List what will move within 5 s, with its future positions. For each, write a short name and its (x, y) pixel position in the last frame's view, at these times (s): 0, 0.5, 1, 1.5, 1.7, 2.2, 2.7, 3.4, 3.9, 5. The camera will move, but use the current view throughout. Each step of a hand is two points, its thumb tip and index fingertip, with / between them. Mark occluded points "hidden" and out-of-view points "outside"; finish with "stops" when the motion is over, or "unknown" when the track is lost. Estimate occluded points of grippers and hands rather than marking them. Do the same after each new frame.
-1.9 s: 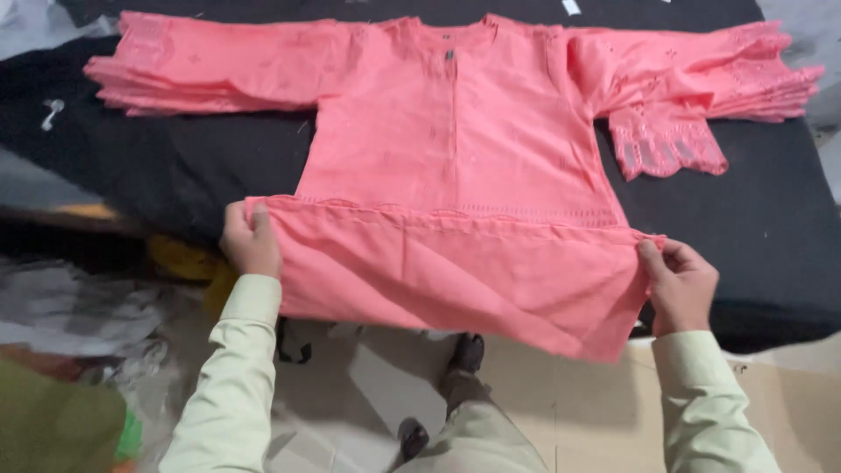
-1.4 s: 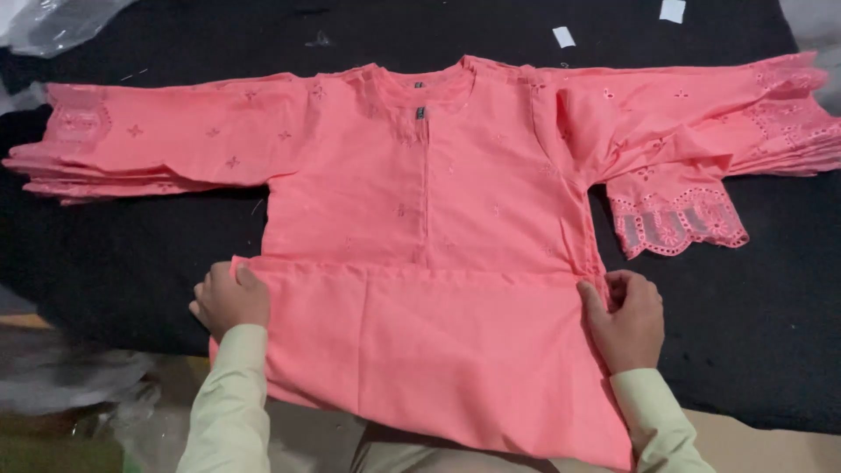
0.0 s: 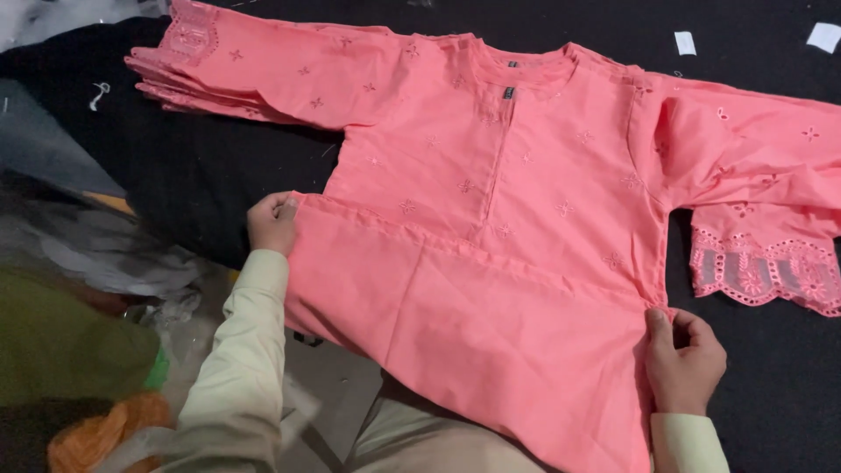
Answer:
left hand: (291, 200)/(295, 195) (286, 205)/(296, 194) (290, 197)/(291, 194) (291, 198)/(292, 195) (295, 200)/(295, 196) (298, 195)/(295, 202) (289, 204)/(294, 204) (458, 258)/(464, 226) (392, 258)/(364, 216) (351, 267)/(360, 260)
right hand: (657, 314)/(664, 315) (654, 311)/(658, 309) (654, 310)/(659, 310) (659, 310)/(662, 312) (658, 309)/(659, 311) (656, 307)/(659, 314) (659, 308)/(662, 313) (538, 280)/(552, 247) (555, 315)/(603, 276) (508, 286)/(494, 260)

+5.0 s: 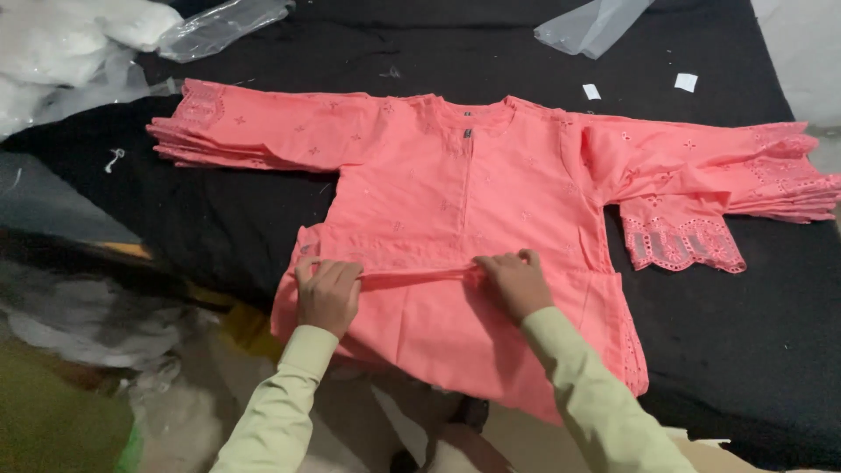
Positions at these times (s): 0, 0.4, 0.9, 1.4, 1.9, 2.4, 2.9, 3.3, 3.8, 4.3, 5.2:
left hand: (353, 279)/(362, 271) (300, 326)/(302, 311) (291, 358)/(273, 332) (283, 374)/(261, 340) (280, 382)/(259, 348) (279, 388)/(261, 356) (286, 420)/(293, 407) (302, 314)/(279, 296) (290, 331)/(289, 311) (284, 329)/(287, 322) (283, 401)/(294, 400)
right hand: (489, 281)/(474, 262) (565, 343)/(560, 328) (596, 388)/(629, 396) (639, 434)/(656, 426) (638, 441)/(656, 437) (637, 438)/(658, 438) (637, 470)/(641, 453) (642, 377)/(636, 363) (620, 380)/(630, 375) (624, 384)/(634, 380) (619, 458)/(608, 444)

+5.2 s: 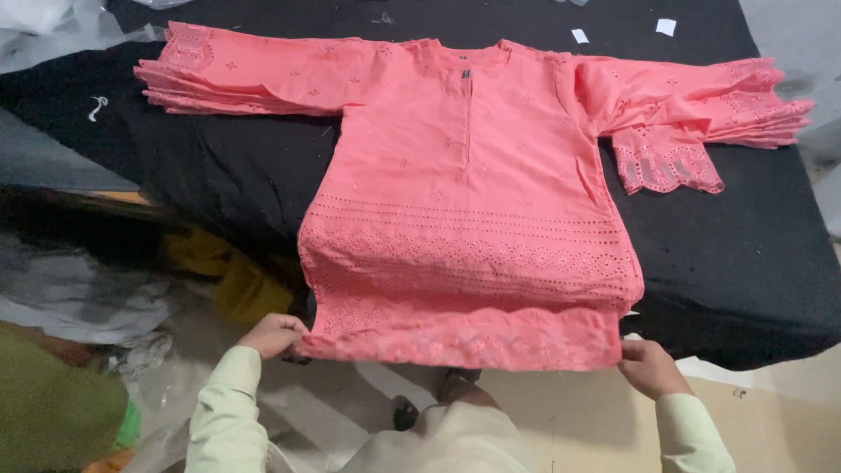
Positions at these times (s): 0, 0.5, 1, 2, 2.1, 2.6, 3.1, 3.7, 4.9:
left hand: (297, 341)/(307, 341) (309, 243)/(298, 245) (326, 227)/(323, 209) (429, 141)/(413, 125) (433, 133)/(419, 120) (431, 76)/(419, 62) (423, 61)/(414, 63) (428, 54)/(424, 49) (416, 65)/(422, 60)
right hand: (613, 363)/(603, 353) (616, 284)/(631, 293) (615, 252)/(619, 244) (550, 157)/(564, 124) (527, 142)/(534, 122) (507, 84)/(519, 71) (514, 67)/(525, 69) (508, 68)/(511, 55) (518, 64)/(515, 63)

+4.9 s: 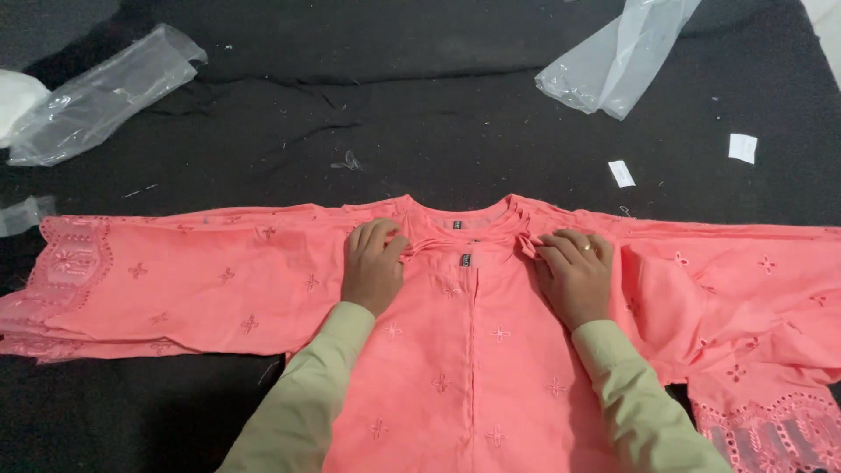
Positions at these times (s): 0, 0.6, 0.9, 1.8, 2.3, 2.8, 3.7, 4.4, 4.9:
stack of pink embroidered tunics: (470, 414) (471, 418) (470, 418) (468, 391) (469, 400) (464, 380) (462, 375) (463, 400) (463, 400)
left hand: (394, 252)/(403, 248) (393, 261)/(401, 267) (395, 267)/(402, 256) (384, 230)/(392, 220) (392, 252)/(396, 212) (391, 215)/(394, 209) (391, 225)/(383, 203) (498, 342)/(478, 296) (622, 443)/(603, 384)
right hand: (542, 252)/(538, 253) (541, 268)/(543, 263) (539, 259)/(548, 252) (541, 231)/(540, 215) (555, 243)/(547, 230) (549, 220)/(544, 213) (533, 218)/(538, 193) (507, 346)/(511, 312) (639, 453)/(630, 433)

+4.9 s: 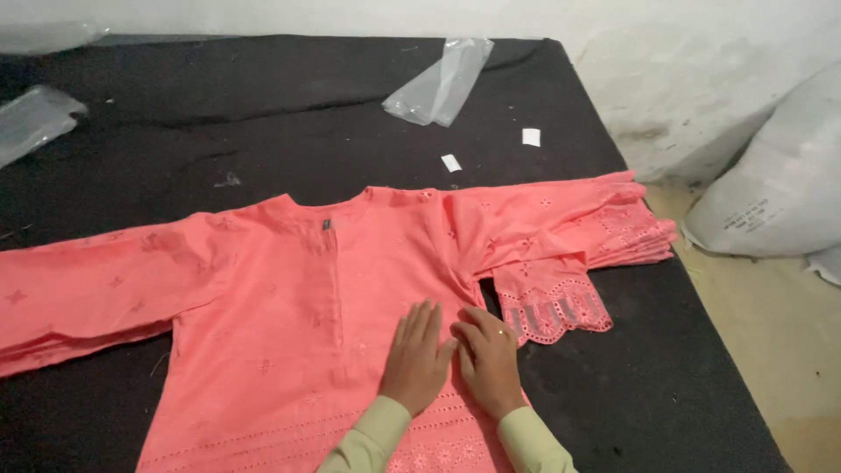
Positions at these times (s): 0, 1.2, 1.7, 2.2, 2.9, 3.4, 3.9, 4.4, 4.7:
stack of pink embroidered tunics: (335, 344) (393, 345) (409, 324) (432, 283) (398, 313) (388, 325) (392, 331) (404, 319) (379, 319)
left hand: (453, 340)/(440, 304) (599, 241)/(599, 223) (617, 203)/(611, 189) (637, 165)/(613, 176) (637, 253)/(625, 249) (581, 220)/(591, 204) (530, 205)/(523, 205) (556, 226)/(558, 226) (502, 226)/(497, 219)
right hand: (461, 340)/(454, 328) (665, 243)/(676, 231) (658, 242)/(666, 230) (663, 237)/(675, 254) (590, 210)/(589, 188) (597, 215)/(596, 196) (588, 161)/(593, 171) (670, 236)/(681, 253) (681, 247)/(692, 256)

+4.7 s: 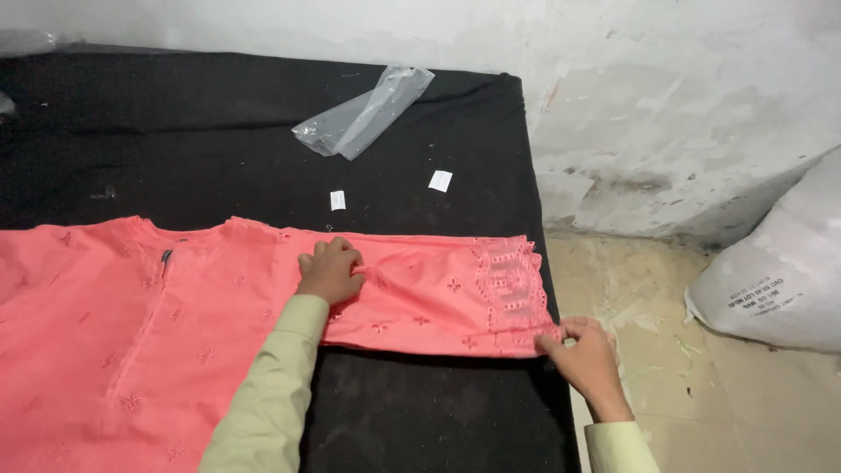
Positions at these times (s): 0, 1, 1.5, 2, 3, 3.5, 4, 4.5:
stack of pink embroidered tunics: (118, 376) (118, 377) (115, 381) (126, 382) (124, 381) (124, 381) (124, 381) (113, 395)
left hand: (358, 279)/(359, 271) (345, 265)/(336, 251) (311, 257)/(313, 242) (312, 236)/(305, 243) (331, 272)/(300, 246) (321, 279)/(276, 262) (348, 282)/(342, 268) (295, 370)/(288, 338)
right hand: (541, 339)/(554, 352) (430, 292)/(440, 276) (454, 298)/(472, 294) (500, 284)/(513, 260) (462, 283)/(482, 256) (427, 281)/(451, 254) (480, 277)/(504, 255) (438, 341)/(425, 321)

